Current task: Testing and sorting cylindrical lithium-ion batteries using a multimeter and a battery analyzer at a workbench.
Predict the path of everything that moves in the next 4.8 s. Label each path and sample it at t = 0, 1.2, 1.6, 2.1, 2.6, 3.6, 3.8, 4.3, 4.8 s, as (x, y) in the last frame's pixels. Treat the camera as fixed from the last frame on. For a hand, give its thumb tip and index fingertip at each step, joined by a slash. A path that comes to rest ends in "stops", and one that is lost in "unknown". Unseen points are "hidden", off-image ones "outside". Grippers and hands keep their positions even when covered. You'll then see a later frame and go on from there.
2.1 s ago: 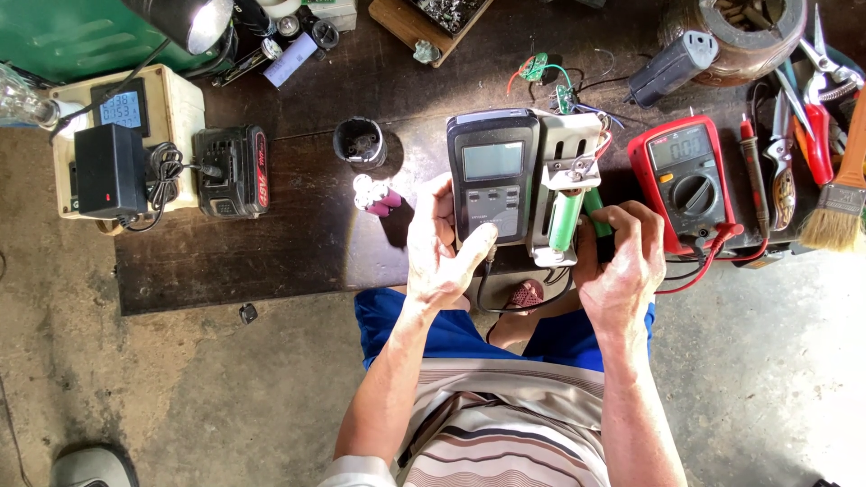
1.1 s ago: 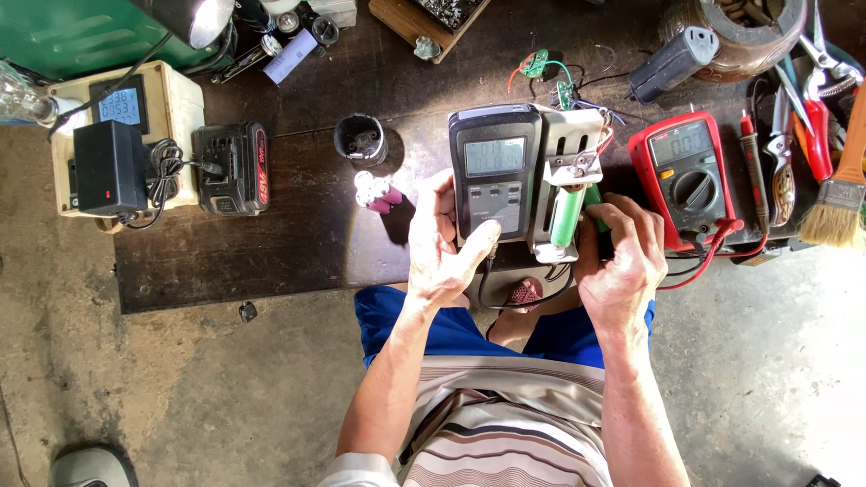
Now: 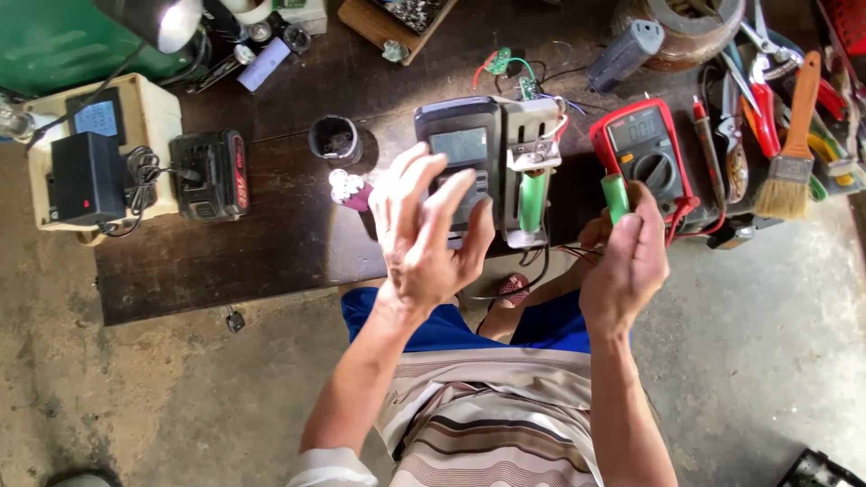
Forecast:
green cylindrical battery cell: (533, 202) hidden (387, 247) (252, 164) (258, 181) stops
green cylindrical battery cell: (617, 200) (566, 217) (523, 319) (552, 276) (567, 213) (533, 192) (532, 191) (530, 197) (529, 200)
left hand: (488, 200)/(473, 173) (527, 194)/(538, 153) (384, 252)/(383, 232) (265, 168)/(246, 145) (466, 228)/(466, 221) (518, 144)/(523, 146) (513, 150)/(516, 159) (514, 167)/(521, 145) (448, 193)/(418, 105)
right hand: (630, 216)/(627, 187) (550, 210)/(560, 218) (478, 300)/(528, 255) (495, 269)/(585, 226) (506, 207)/(596, 194) (533, 198)/(544, 172) (535, 198)/(543, 174) (521, 217)/(546, 185) (519, 209)/(541, 194)

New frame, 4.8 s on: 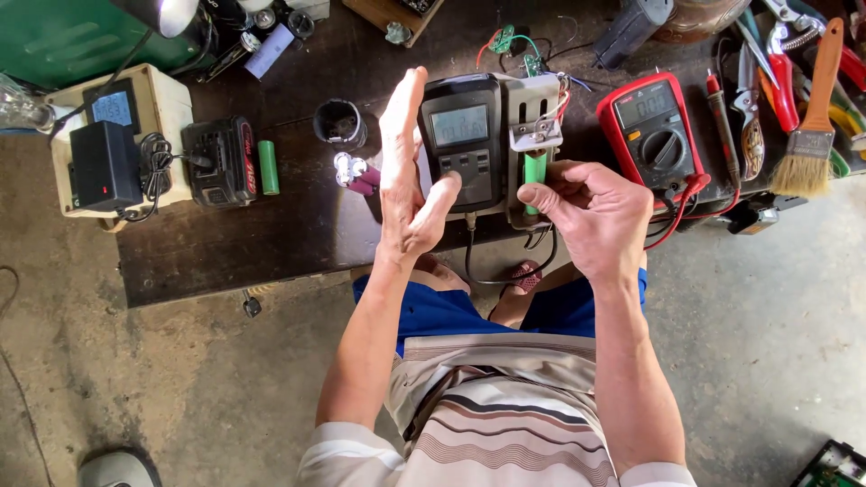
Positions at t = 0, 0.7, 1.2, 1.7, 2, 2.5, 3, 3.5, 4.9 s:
green cylindrical battery cell: (533, 180) (537, 182) (537, 182) (537, 182) (536, 182) (540, 188) (557, 218) (297, 196) (270, 170)
left hand: (448, 172)/(416, 83) (445, 181)/(419, 86) (450, 181)/(418, 85) (453, 180)/(418, 85) (489, 151)/(472, 104) (514, 137)/(525, 162) (516, 236)/(499, 193) (317, 191)/(297, 179) (518, 359)/(526, 372)
right hand: (521, 188)/(544, 173) (589, 174)/(574, 163) (582, 178)/(572, 168) (567, 183)/(568, 213) (542, 191)/(551, 179) (529, 190)/(550, 178) (551, 209)/(567, 212) (419, 370)/(414, 346) (538, 471)/(435, 468)

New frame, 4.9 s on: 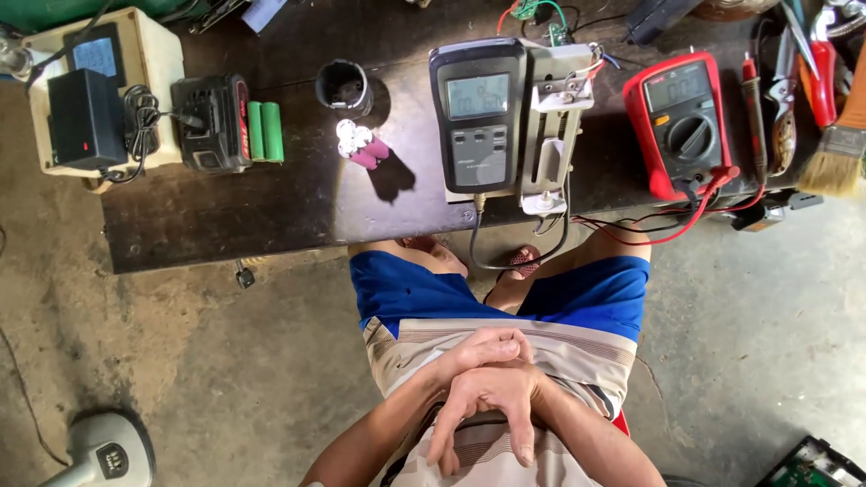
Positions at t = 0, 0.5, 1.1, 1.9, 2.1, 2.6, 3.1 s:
left hand: (520, 348)/(526, 362) (508, 328)/(507, 344) (482, 294)/(466, 326) (453, 142)/(438, 101) (456, 141)/(443, 109) (458, 140)/(448, 110) (456, 143)/(448, 119)
right hand: (535, 462)/(430, 453) (534, 439)/(434, 403) (496, 426)/(438, 386) (502, 216)/(589, 124) (491, 223)/(583, 124) (492, 228)/(582, 124) (492, 222)/(574, 127)

